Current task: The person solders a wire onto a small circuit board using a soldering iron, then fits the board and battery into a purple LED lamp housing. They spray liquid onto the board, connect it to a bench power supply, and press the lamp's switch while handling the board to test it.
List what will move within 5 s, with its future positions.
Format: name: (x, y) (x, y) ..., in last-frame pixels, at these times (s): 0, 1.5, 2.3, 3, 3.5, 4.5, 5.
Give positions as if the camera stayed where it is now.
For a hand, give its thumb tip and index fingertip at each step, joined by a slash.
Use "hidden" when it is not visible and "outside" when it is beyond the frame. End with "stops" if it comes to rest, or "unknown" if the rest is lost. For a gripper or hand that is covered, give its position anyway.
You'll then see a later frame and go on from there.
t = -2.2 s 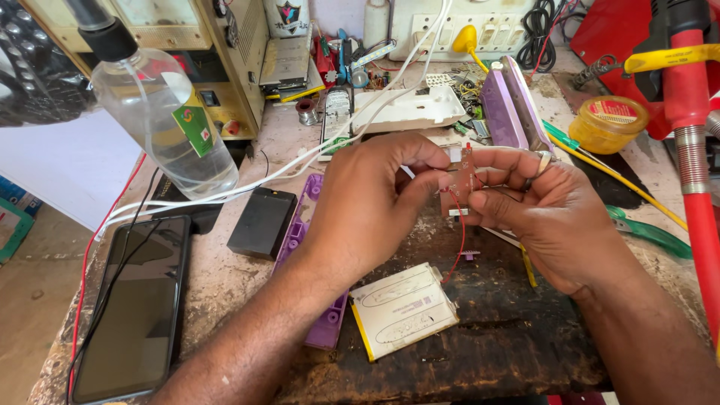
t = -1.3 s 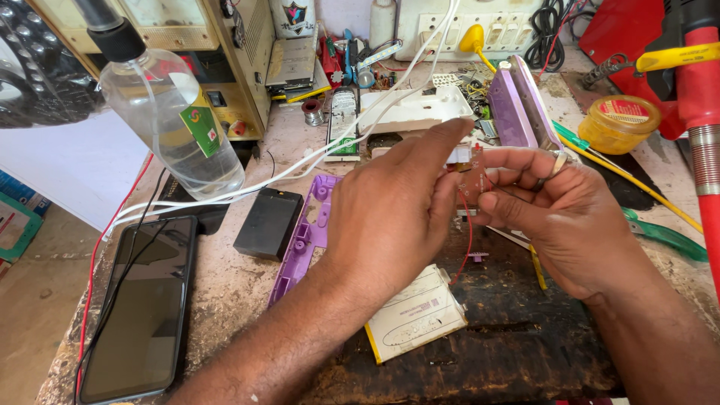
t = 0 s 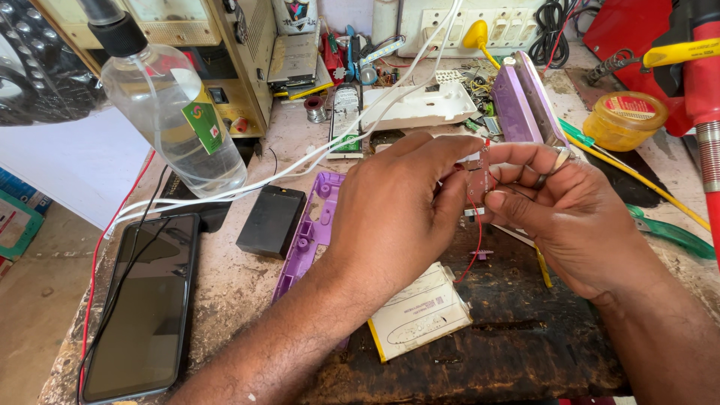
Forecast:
small brown circuit board with red wires: (478, 182) (490, 186) (446, 150) (441, 150) (439, 146) (440, 147) (445, 149)
left hand: (455, 181)/(473, 143) (465, 176)/(484, 135) (427, 162)/(442, 122) (403, 148)/(423, 117) (411, 137)/(424, 106) (404, 145)/(423, 114) (406, 154)/(430, 121)
right hand: (494, 198)/(483, 162) (496, 213)/(518, 153) (444, 188)/(460, 164) (467, 155)/(462, 129) (466, 155)/(459, 125) (463, 152)/(454, 122) (469, 155)/(460, 127)

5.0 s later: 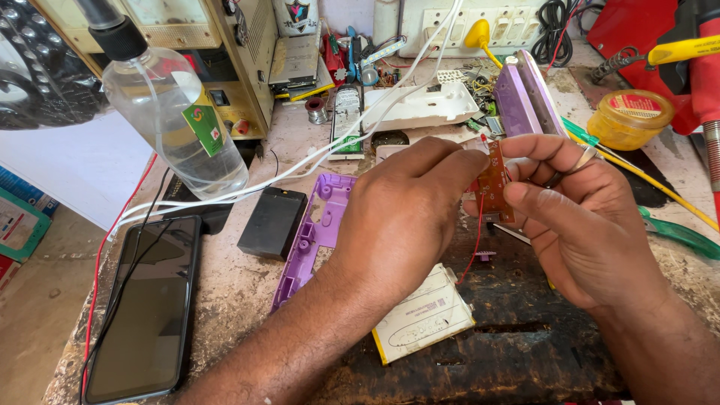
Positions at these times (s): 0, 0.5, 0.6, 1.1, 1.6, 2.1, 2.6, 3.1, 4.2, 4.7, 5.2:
small brown circuit board with red wires: (494, 182) (477, 188) (477, 187) (475, 181) (484, 177) (497, 195) (497, 220) (512, 228) (541, 256) (530, 246) (520, 222)
yellow soldering iron: (682, 51) (682, 51) (682, 51) (682, 51) (682, 51) (682, 51) (702, 46) outside (576, 76) (517, 91) outside
left hand: (449, 190)/(482, 153) (452, 179)/(465, 132) (455, 181)/(466, 110) (445, 187)/(480, 144) (471, 188)/(488, 159) (470, 195)/(484, 169) (468, 217)/(489, 193) (491, 224)/(513, 201) (515, 298)/(550, 284) (503, 279)/(543, 259) (491, 224)/(511, 192)
right hand: (519, 188)/(508, 154) (500, 198)/(494, 158) (497, 201)/(492, 160) (490, 205)/(493, 180) (504, 204)/(504, 188) (653, 130)/(679, 108) (670, 57)/(698, 43) (636, 43)/(632, 49) (580, 58)/(567, 75) (503, 89)/(503, 97) outside

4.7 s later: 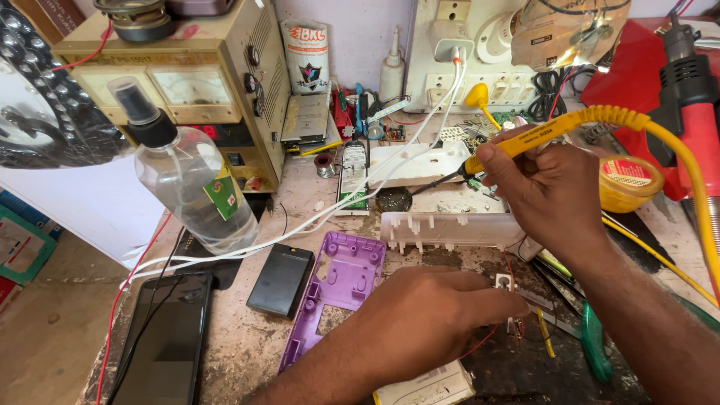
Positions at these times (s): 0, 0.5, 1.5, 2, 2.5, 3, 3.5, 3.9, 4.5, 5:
small brown circuit board with red wires: (509, 301) (499, 278) (496, 280) (500, 279) (497, 273) (497, 272) (497, 272) (497, 271) (498, 270) (498, 264)
yellow soldering iron: (495, 155) outside (698, 239) (701, 239) stops
left hand: (484, 332)/(520, 314) (473, 278)/(490, 250) (469, 281)/(485, 256) (471, 280)/(487, 253) (466, 274)/(483, 249) (467, 272)/(485, 245) (468, 272)/(486, 245) (467, 272)/(485, 245) (468, 268)/(485, 243) (468, 264)/(485, 238)
right hand: (484, 151)/(485, 156) outside/(699, 186) outside/(707, 249) outside/(710, 251) outside/(705, 256) outside/(701, 255) outside/(697, 257) outside/(701, 250) outside/(702, 251) outside/(698, 251)

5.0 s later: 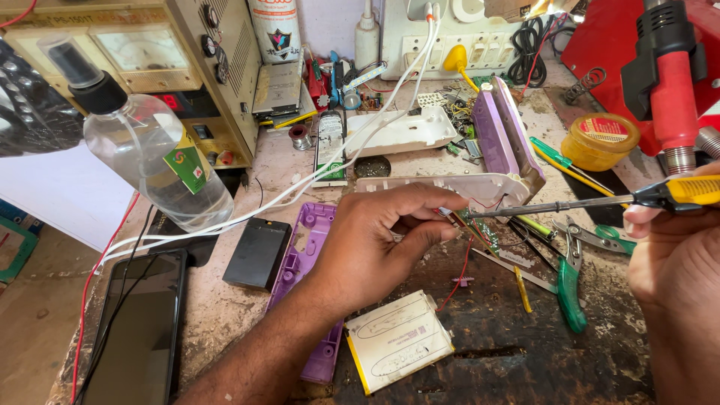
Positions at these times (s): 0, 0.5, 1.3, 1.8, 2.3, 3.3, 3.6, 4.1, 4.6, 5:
small brown circuit board with red wires: (475, 231) (476, 230) (477, 227) (477, 226) (478, 227) (480, 224) (484, 224) (486, 223) (495, 224) (492, 226)
yellow soldering iron: (677, 192) (678, 192) (676, 191) (678, 190) (677, 190) (703, 182) (707, 238) (575, 215) (603, 202) (600, 211)
left hand: (445, 232)/(462, 205) (449, 230)/(464, 205) (449, 228)/(463, 205) (456, 228)/(463, 201) (451, 225)/(465, 202) (456, 226)/(465, 201) (458, 224)/(467, 197) (468, 233)/(472, 193) (472, 234)/(477, 193) (470, 233)/(473, 199)
right hand: outside/(672, 210) outside/(675, 207) outside/(675, 205) outside/(676, 205) outside/(677, 204) outside/(687, 204) (607, 252)/(643, 220) (510, 258)/(548, 231) (552, 260)/(594, 221) (580, 253)/(522, 257)

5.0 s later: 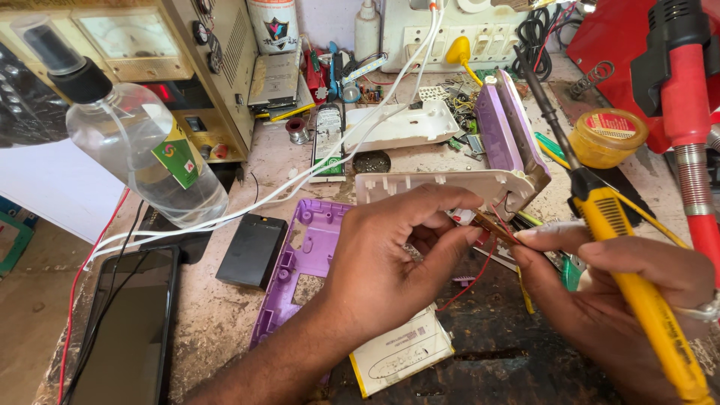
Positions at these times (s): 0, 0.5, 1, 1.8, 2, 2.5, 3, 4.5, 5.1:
small brown circuit board with red wires: (492, 226) (491, 218) (491, 216) (489, 223) (487, 223) (487, 218) (485, 223) (461, 229) (451, 221)
yellow soldering iron: (602, 211) (594, 217) (598, 213) (594, 221) (592, 224) (584, 231) (579, 227) (658, 194) (681, 203)
left hand: (470, 234)/(473, 199) (476, 234)/(457, 190) (469, 237)/(466, 229) (464, 244)/(468, 239) (470, 249)/(469, 246) (476, 247)/(477, 240) (474, 243)/(466, 232) (443, 221)/(437, 221) (428, 212)/(424, 208)
right hand: (581, 255)/(521, 258) (520, 266)/(559, 237) (540, 263)/(562, 226) (526, 273)/(557, 251) (535, 276)/(552, 252) (556, 262)/(531, 246) (557, 255)/(533, 236) (675, 243)/(680, 185) outside/(683, 214)

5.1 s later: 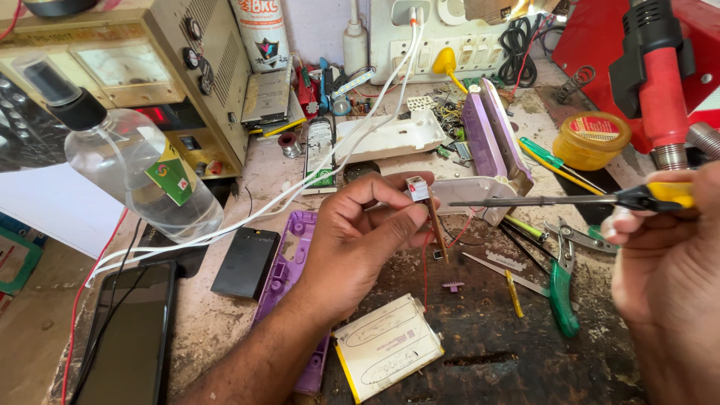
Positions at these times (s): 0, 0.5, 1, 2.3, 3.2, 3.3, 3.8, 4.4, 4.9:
yellow soldering iron: (658, 197) (638, 193) (635, 192) (644, 192) (638, 187) (638, 187) (643, 185) (642, 184) (637, 182)
left hand: (413, 215)/(410, 211) (415, 214)/(409, 210) (415, 214)/(409, 213) (418, 214)/(413, 216) (420, 215)/(416, 217) (421, 215)/(416, 215) (427, 219)/(424, 216) (427, 220)/(424, 217) (426, 213)/(422, 211)
right hand: (713, 191)/(661, 207) (684, 177)/(661, 193) (681, 177)/(657, 190) (693, 179)/(665, 196) (698, 170)/(645, 202) (697, 171)/(643, 204) (699, 173)/(643, 208) (696, 170)/(642, 206) (693, 168)/(641, 201)

